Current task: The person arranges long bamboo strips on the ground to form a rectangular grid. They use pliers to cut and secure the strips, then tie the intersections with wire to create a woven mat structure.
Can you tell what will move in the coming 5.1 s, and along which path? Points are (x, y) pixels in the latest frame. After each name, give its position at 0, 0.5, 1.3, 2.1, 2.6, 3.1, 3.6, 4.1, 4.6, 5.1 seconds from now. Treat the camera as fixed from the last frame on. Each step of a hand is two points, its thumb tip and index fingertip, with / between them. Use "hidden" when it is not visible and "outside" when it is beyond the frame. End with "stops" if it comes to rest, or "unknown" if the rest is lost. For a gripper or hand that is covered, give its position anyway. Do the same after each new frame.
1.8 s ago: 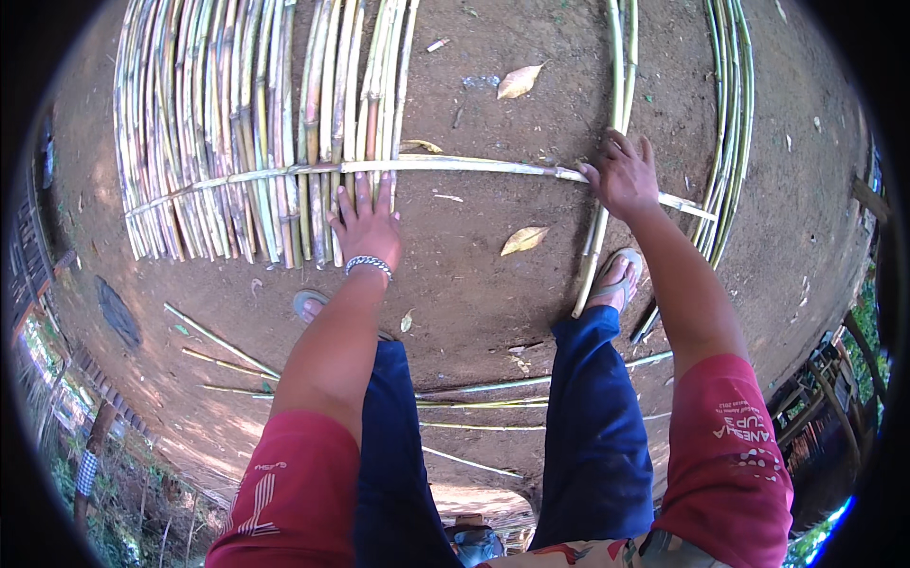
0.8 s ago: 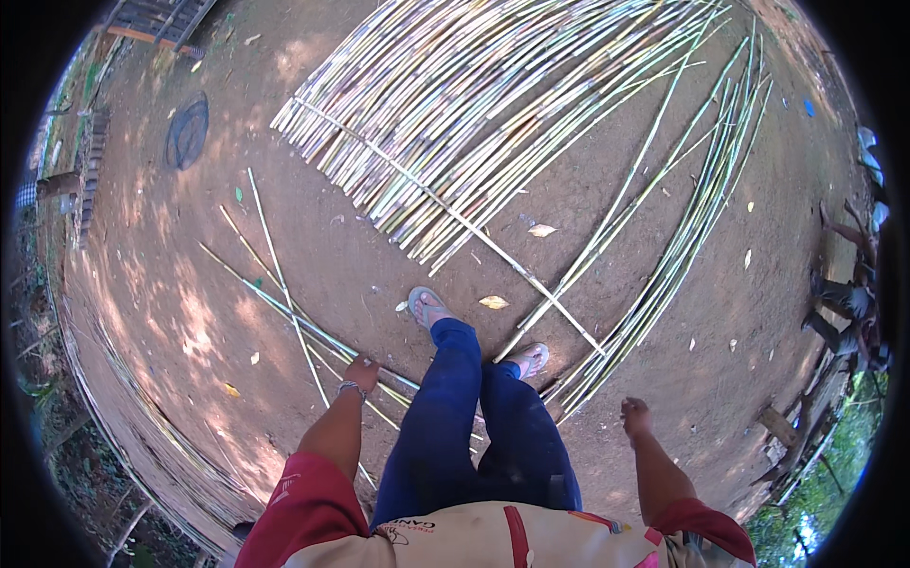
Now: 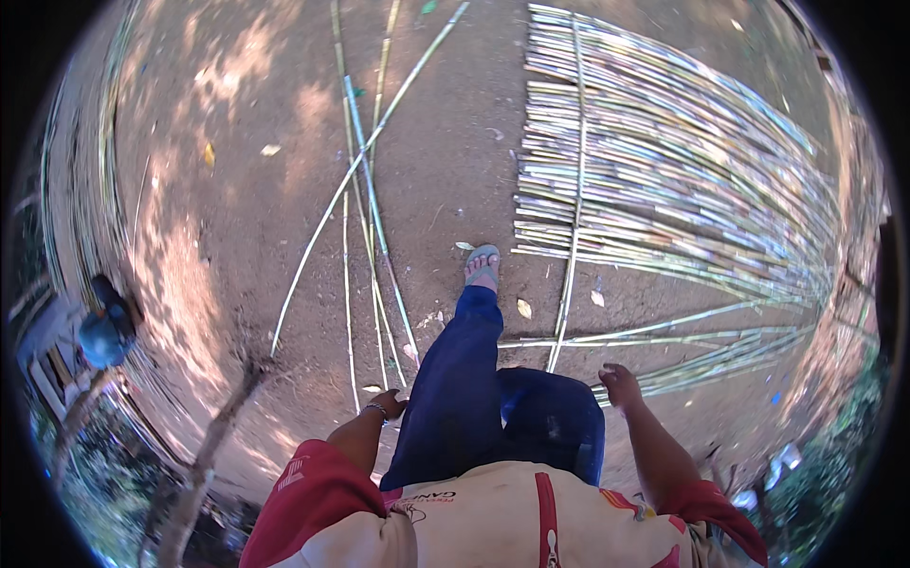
metal pliers with dark handles: (468, 391) (468, 391) (468, 391) (468, 391) (468, 391) (468, 391) (468, 391) (456, 382) (440, 403) (489, 406)
left hand: (411, 400)/(397, 387) (519, 398)/(508, 387) (621, 393)/(614, 385) (551, 411)/(549, 409) (491, 373)/(494, 374) (495, 368)/(497, 371) (481, 387)/(480, 384) (459, 377)/(454, 388) (429, 412)/(428, 416) (481, 424)/(468, 413)
right hand: (600, 374)/(605, 368) (651, 285)/(647, 275) (688, 234)/(680, 213) (654, 271)/(653, 256) (585, 353)/(592, 340) (591, 337)/(595, 329) (594, 346)/(600, 337) (593, 345)/(599, 335) (589, 355)/(597, 344) (531, 402)/(527, 409)

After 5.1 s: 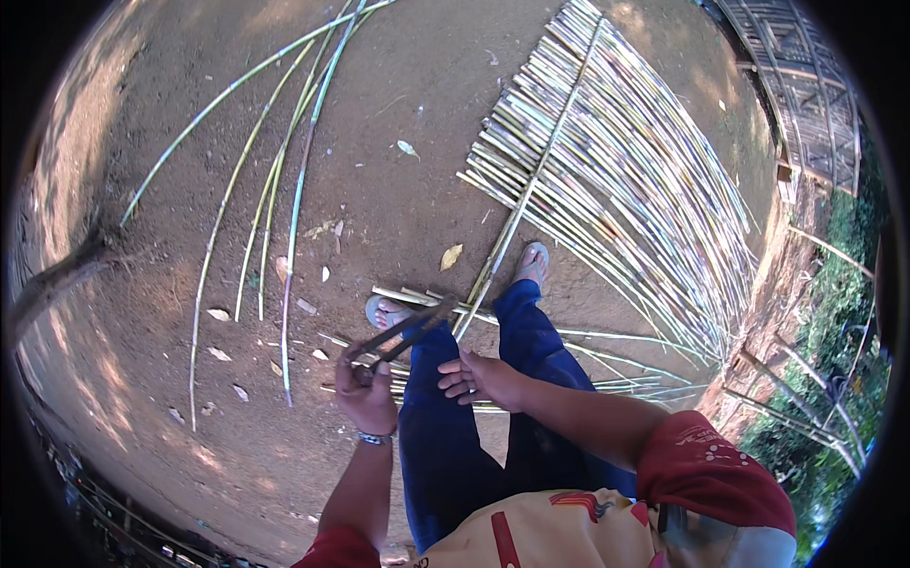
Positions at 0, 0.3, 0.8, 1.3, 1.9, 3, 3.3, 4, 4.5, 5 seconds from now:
metal pliers with dark handles: (401, 337) (486, 362) (631, 285) (631, 334) (619, 312) (594, 266) (563, 272) (501, 287) (443, 150) (447, 153)
short piece of thin tie wire: hidden hidden hidden (643, 391) (630, 352) (531, 254) hidden hidden hidden hidden
left hand: (384, 362)/(361, 346) (484, 408)/(461, 374) (548, 406)/(532, 388) (636, 389)/(625, 370) (620, 359)/(607, 346) (540, 269)/(529, 276) (602, 273)/(593, 280) (518, 280)/(518, 283) (459, 152)/(450, 151) (460, 155)/(450, 153)
right hand: (459, 350)/(444, 366) (486, 352)/(478, 358) (632, 300)/(631, 298) (638, 347)/(639, 343) (626, 324)/(629, 320) (610, 281)/(608, 278) (596, 305)/(591, 292) (571, 211)/(574, 218) (590, 193)/(606, 222) (589, 184)/(607, 211)

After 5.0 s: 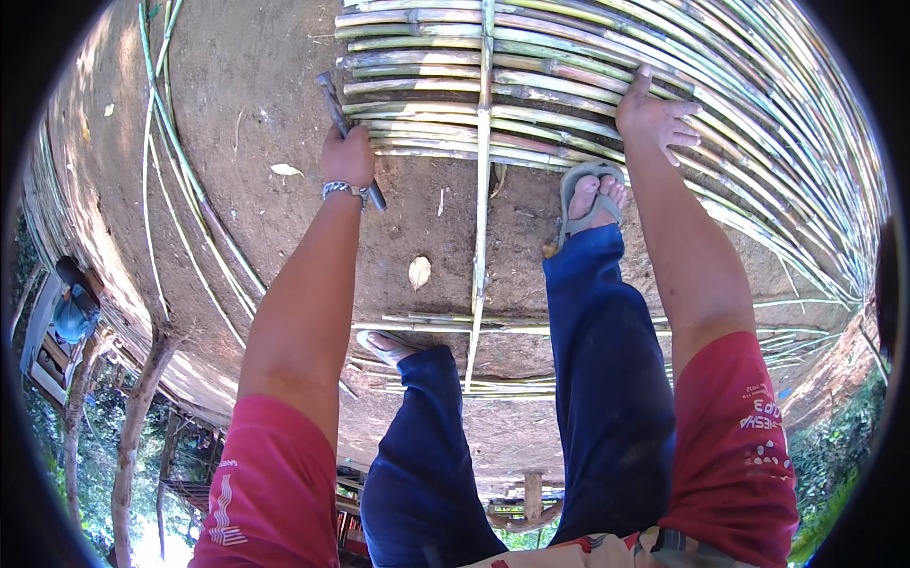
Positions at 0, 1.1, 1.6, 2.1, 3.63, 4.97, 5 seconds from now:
metal pliers with dark handles: (346, 132) (433, 98) (421, 124) (424, 125) (441, 115) stops
left hand: (359, 129)/(357, 124) (450, 97)/(454, 107) (440, 122)/(446, 131) (444, 121)/(445, 125) (457, 117)/(444, 128) (456, 118)/(438, 123) (456, 118)/(437, 123)

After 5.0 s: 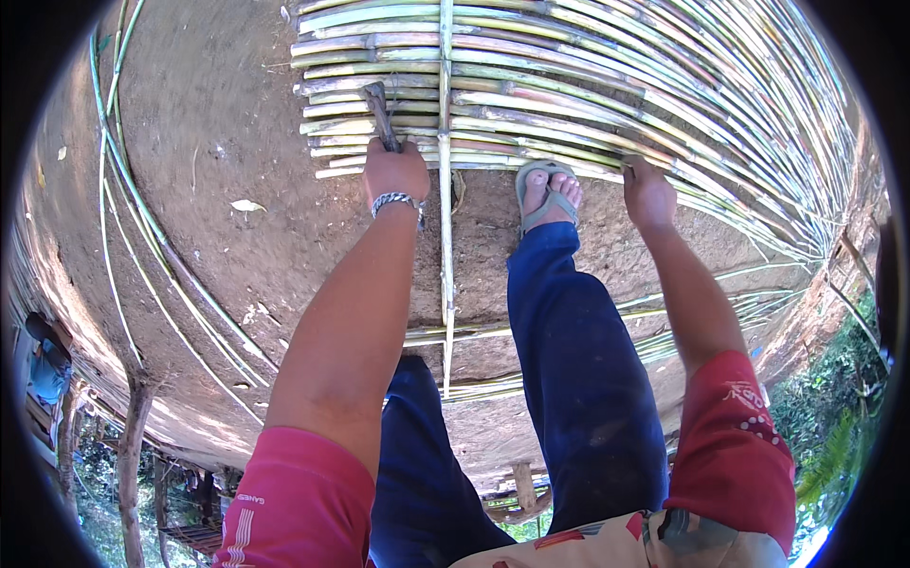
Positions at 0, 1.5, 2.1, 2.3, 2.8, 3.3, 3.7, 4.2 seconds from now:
right hand: (626, 171)/(628, 169) (624, 181)/(633, 170) (612, 187)/(630, 170) (618, 185)/(626, 169) (621, 178)/(645, 176) (586, 160)/(602, 173) (483, 162)/(491, 159) (483, 166)/(491, 153)

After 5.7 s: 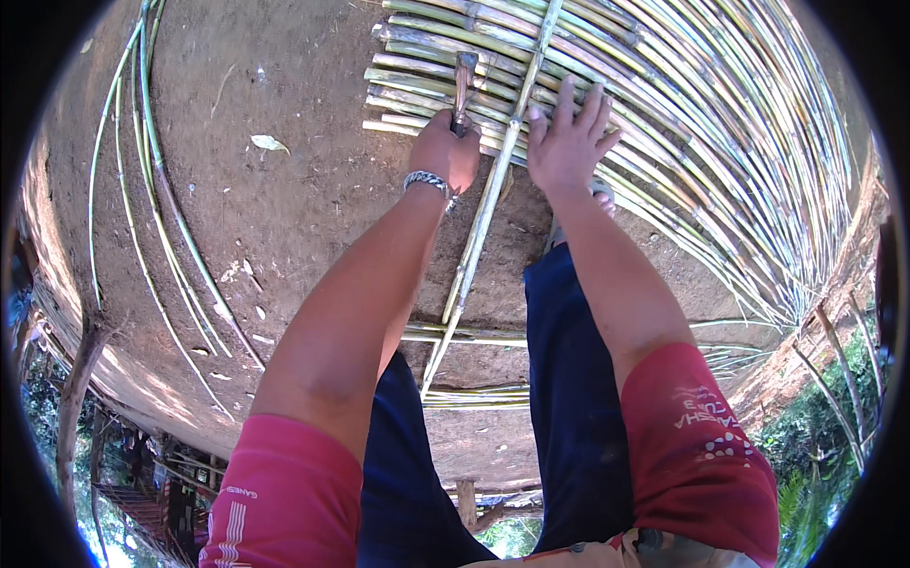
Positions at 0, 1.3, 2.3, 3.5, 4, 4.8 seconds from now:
metal pliers with dark handles: (459, 118) (458, 286) (362, 242) (348, 243) stops
short piece of thin tie wire: hidden (428, 264) hidden (513, 250) (523, 288) (542, 200)
left hand: (476, 133)/(464, 135) (475, 285)/(496, 285) (376, 253)/(356, 250) (500, 256)/(512, 255) (512, 297)/(509, 292) (511, 210)/(480, 189)
right hand: (535, 110)/(563, 77) (501, 242)/(490, 223) (539, 332)/(518, 301) (541, 267)/(534, 259) (551, 292)/(549, 288) (554, 196)/(548, 192)

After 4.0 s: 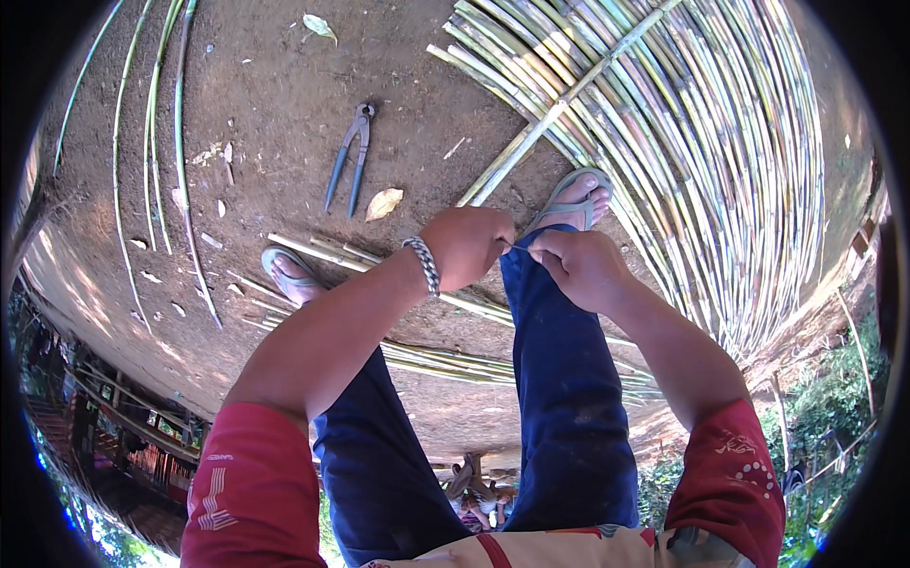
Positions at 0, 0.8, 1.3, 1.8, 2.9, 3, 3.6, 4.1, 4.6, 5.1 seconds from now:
short piece of thin tie wire: (519, 247) (545, 179) (535, 158) hidden hidden hidden (537, 144) (539, 141) stops
left hand: (507, 252)/(504, 247) (517, 178)/(492, 150) (511, 178)/(496, 153) (502, 134)/(504, 122) (515, 126)/(507, 128) (515, 124)/(511, 126) (520, 121)/(513, 125) (528, 118)/(522, 120) (534, 131)/(529, 126) (536, 144)/(537, 128)
right hand: (545, 258)/(542, 255) (557, 180)/(552, 175) (543, 164)/(540, 156) (536, 163)/(533, 152) (533, 142)/(528, 145) (532, 143)/(530, 144) (545, 151)/(540, 151) (545, 141)/(539, 138) (547, 146)/(537, 151) (536, 141)/(538, 152)

